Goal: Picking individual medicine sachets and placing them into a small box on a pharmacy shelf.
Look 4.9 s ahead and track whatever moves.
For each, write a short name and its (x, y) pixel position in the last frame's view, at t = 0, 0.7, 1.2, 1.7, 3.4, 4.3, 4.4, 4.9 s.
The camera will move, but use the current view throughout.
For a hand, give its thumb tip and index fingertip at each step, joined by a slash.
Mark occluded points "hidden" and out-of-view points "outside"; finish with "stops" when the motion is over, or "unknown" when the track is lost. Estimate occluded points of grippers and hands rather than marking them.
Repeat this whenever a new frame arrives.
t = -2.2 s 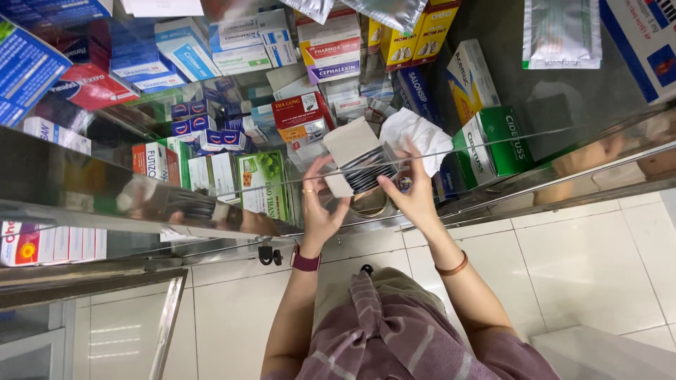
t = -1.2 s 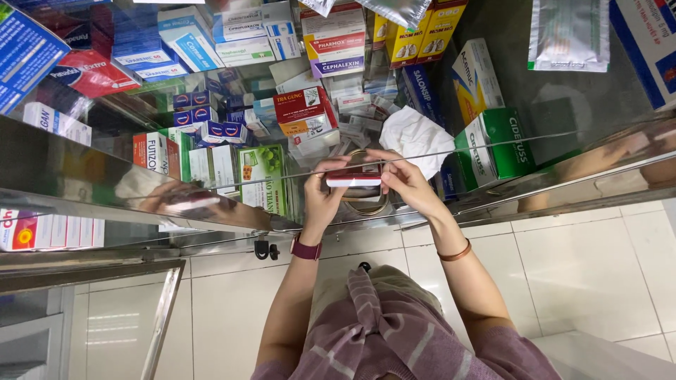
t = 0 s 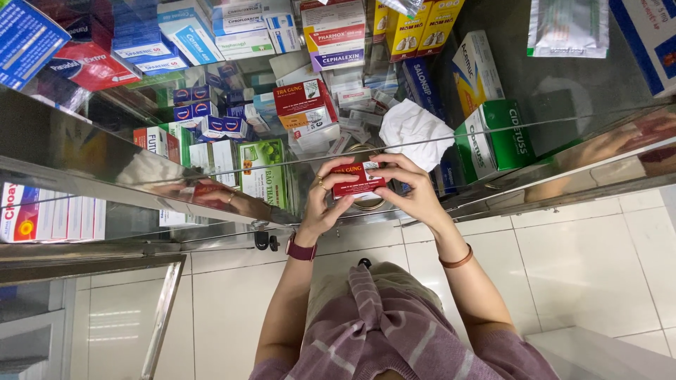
red Tra Gung tea box: (358, 178) (354, 179) (357, 169) (291, 75) (284, 71) stops
orange and white box: hidden hidden hidden hidden outside (351, 171) (349, 172) (344, 167)
left hand: (353, 197)/(356, 181) (351, 196)/(353, 190) (332, 187)/(324, 158) (345, 182)/(331, 155) (345, 173)/(336, 154) (348, 193)/(338, 162) (348, 193)/(343, 163) (325, 177)/(316, 171)
right hand: (377, 192)/(370, 173) (376, 196)/(372, 182) (367, 184)/(373, 162) (308, 102)/(296, 73) (509, 244)/(502, 155) (373, 200)/(368, 157) (365, 205)/(367, 155) (360, 184)/(363, 149)

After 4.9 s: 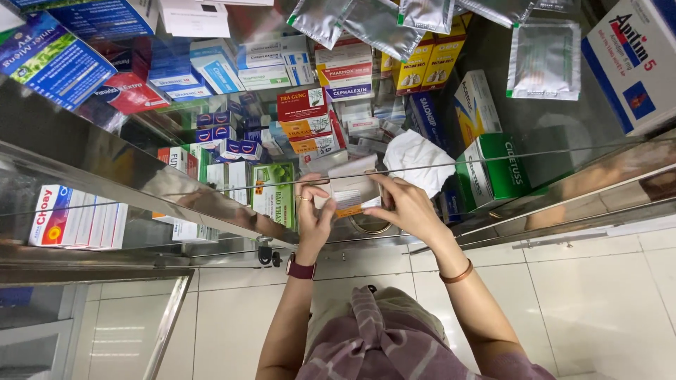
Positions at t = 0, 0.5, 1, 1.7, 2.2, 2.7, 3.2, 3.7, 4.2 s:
silver foil sachet: (544, 61) (544, 61) (549, 40) (363, 192) (357, 195) (359, 193) (359, 193) hidden hidden
silver foil sachet: (384, 26) (384, 26) (384, 26) (384, 26) (384, 26) (384, 26) (384, 26) (384, 26) (360, 20)
left hand: (334, 201)/(326, 195) (362, 212)/(340, 170) (363, 208)/(343, 169) (362, 217)/(347, 175) (362, 216)/(347, 177) (362, 216)/(346, 181) (362, 216)/(343, 179) (360, 214)/(350, 187) (364, 214)/(352, 190)
right hand: (368, 209)/(372, 175) (378, 206)/(380, 169) (447, 143)/(545, 42) (367, 186)/(369, 180) (361, 192)/(367, 185) (364, 188)/(372, 177) (370, 189)/(375, 181) (359, 254)/(367, 218) (368, 65)/outside

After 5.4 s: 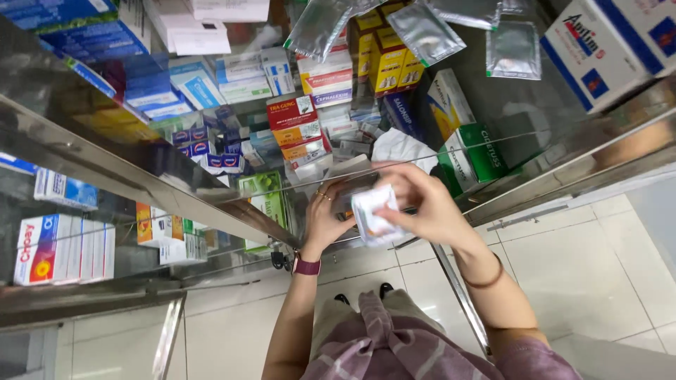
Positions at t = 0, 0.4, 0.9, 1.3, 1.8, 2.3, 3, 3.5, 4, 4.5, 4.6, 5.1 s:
orange and white box: (349, 195) (355, 201) (351, 197) (357, 192) (354, 189) (358, 188) (355, 191) (354, 193) (351, 195) (359, 191) stops
silver foil sachet: (377, 214) (359, 181) (350, 194) hidden hidden hidden hidden hidden hidden hidden hidden hidden
silver foil sachet: (318, 27) (318, 27) (318, 27) (318, 27) (303, 13) (379, 259) (354, 186) (353, 190) (351, 192) hidden hidden hidden
silver foil sachet: (513, 51) (513, 51) (513, 51) (513, 51) (513, 51) (513, 51) (513, 51) (513, 51) (513, 51) (513, 51) (508, 44) (389, 199)
left hand: (360, 212)/(347, 187) (361, 213)/(342, 186) (360, 212)/(334, 181) (360, 214)/(344, 187) (357, 213)/(344, 192) (361, 211)/(346, 187) (359, 211)/(340, 185) (360, 211)/(339, 181) (359, 211)/(348, 193) stops
right hand: (379, 215)/(378, 169) (363, 176)/(354, 142) (355, 188)/(349, 179) (372, 263)/(373, 232) (306, 23)/(293, 18) (396, 243)/(364, 229) (364, 189)/(365, 174) (358, 197)/(365, 182) (364, 188)/(360, 167) (449, 151)/(488, 96) (453, 143)/(506, 67) (412, 204)/(409, 170)

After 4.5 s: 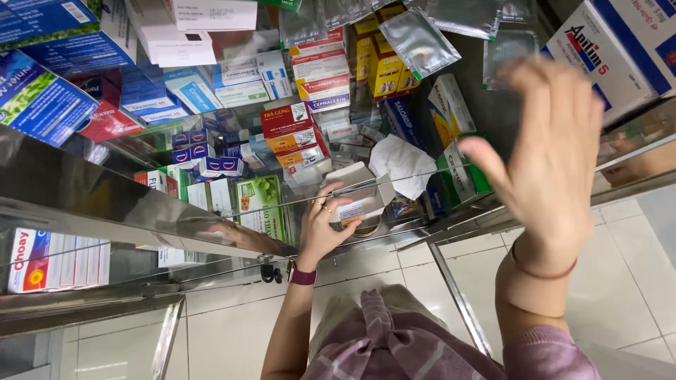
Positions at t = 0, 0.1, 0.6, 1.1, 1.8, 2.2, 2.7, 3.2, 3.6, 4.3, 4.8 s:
silver foil sachet: (510, 59) (513, 56) (384, 213) (355, 198) hidden hidden hidden hidden hidden hidden hidden
silver foil sachet: (418, 43) (418, 43) (418, 43) (418, 43) (418, 43) (400, 45) (369, 200) (356, 202) (352, 200) hidden hidden
silver foil sachet: (303, 21) (303, 21) (303, 21) (303, 21) (303, 21) (303, 21) (303, 21) (303, 21) (303, 21) (315, 52) (324, 75)
left hand: (358, 220)/(347, 202) (358, 221)/(347, 202) (355, 219)/(347, 198) (357, 220)/(337, 185) (357, 222)/(342, 193) stops
right hand: (442, 175)/(487, 116) (448, 165)/(507, 85) (407, 222)/(405, 186) (368, 197)/(369, 189) (372, 253)/(383, 230) (386, 158)/(428, 38) (378, 212)/(378, 183) (371, 197)/(368, 192) (370, 194)/(364, 186) (298, 6)/outside (325, 78)/(340, 18)

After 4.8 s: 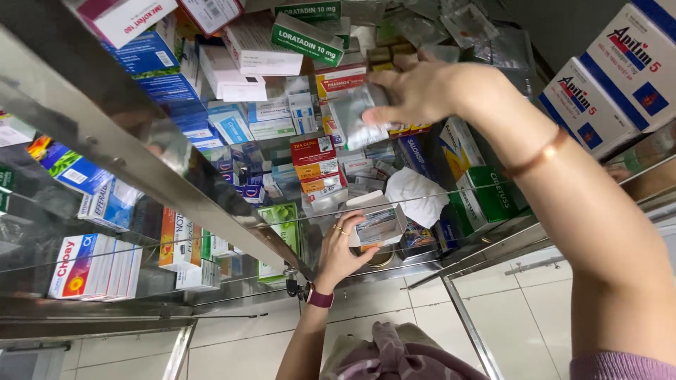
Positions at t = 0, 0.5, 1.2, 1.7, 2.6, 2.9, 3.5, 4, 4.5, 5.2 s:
silver foil sachet: (358, 117) (363, 175) (379, 222) (374, 231) hidden hidden hidden hidden hidden hidden
silver foil sachet: hidden (386, 120) (386, 120) (386, 120) (382, 116) (377, 184) (374, 230) (370, 232) hidden hidden
silver foil sachet: hidden (424, 108) (424, 108) (424, 108) (424, 108) (424, 108) (424, 108) (424, 108) (424, 108) (391, 231)
right hand: (360, 119)/(372, 74) (388, 226)/(378, 165) (388, 225)/(384, 194) (382, 227)/(390, 223) (374, 223)/(385, 135) (401, 203)/(388, 175) (383, 235)/(383, 229) (378, 233)/(381, 228) (387, 272)/(406, 236) (396, 243)/(398, 224)

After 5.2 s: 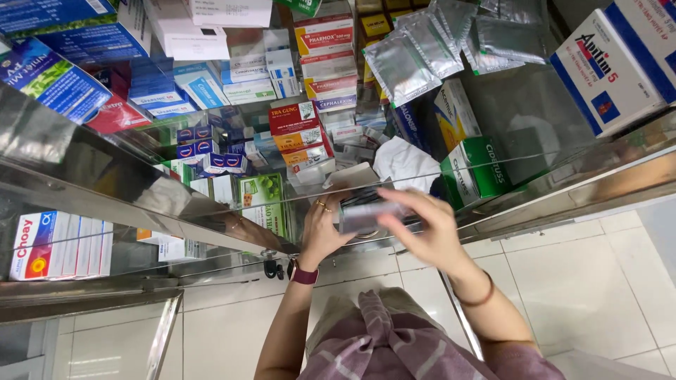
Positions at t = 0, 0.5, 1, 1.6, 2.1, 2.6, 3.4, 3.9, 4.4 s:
silver foil sachet: (372, 210) (358, 202) (357, 201) (356, 202) hidden hidden hidden hidden hidden
silver foil sachet: (400, 68) (400, 68) (400, 68) (400, 68) (379, 74) (360, 200) hidden hidden hidden
silver foil sachet: (433, 45) (433, 45) (433, 45) (433, 45) (433, 45) (433, 45) (433, 45) (416, 56) (372, 201)
right hand: (381, 219)/(383, 198) (364, 203)/(372, 200) (364, 206)/(360, 185) (359, 225)/(369, 208) (362, 198)/(395, 86) (379, 212)/(376, 200) (364, 242)/(372, 229) (381, 179)/(415, 78) (384, 203)/(379, 191)

